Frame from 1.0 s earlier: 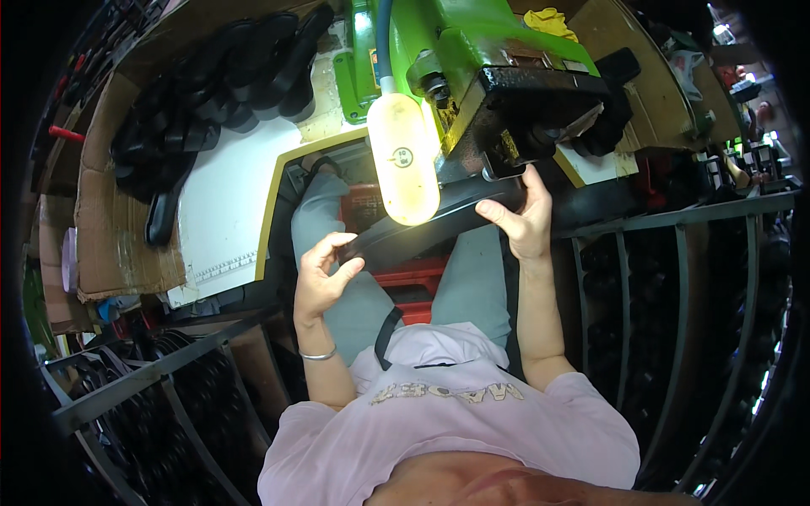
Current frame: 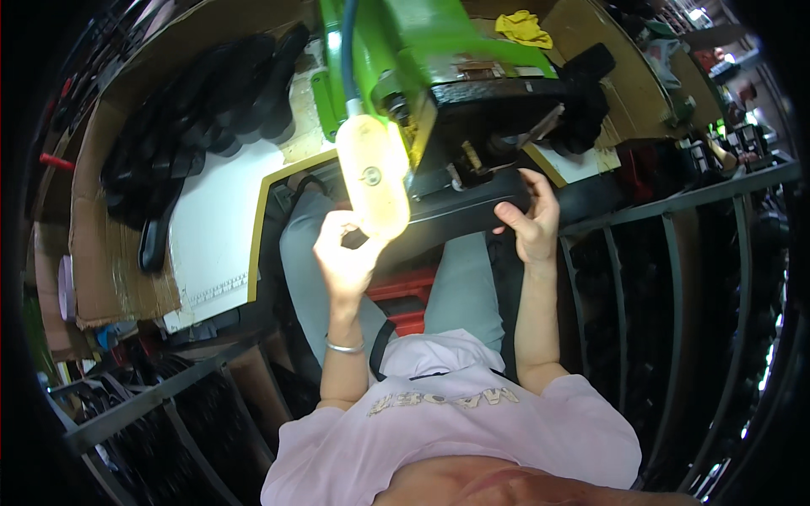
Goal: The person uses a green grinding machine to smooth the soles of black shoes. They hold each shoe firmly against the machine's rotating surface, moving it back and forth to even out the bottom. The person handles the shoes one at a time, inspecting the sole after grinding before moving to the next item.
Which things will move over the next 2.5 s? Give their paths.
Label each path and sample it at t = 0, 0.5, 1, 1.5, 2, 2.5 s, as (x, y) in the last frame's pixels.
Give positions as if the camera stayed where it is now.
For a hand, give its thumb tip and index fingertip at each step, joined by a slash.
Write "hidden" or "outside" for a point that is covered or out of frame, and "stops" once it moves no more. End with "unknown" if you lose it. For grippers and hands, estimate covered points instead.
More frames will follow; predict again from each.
black shoe sole: (443, 215) (398, 249) (412, 225) (401, 246) (486, 80) (448, 62)
left hand: (388, 231)/(366, 223) (351, 270)/(340, 275) (403, 247)/(385, 222) (400, 266)/(383, 251) (268, 149)/(256, 123) (242, 151)/(238, 141)
right hand: (498, 206)/(512, 172) (439, 231)/(462, 193) (437, 232)/(461, 191) (397, 254)/(428, 207) (505, 131)/(517, 118) (444, 100)/(455, 67)

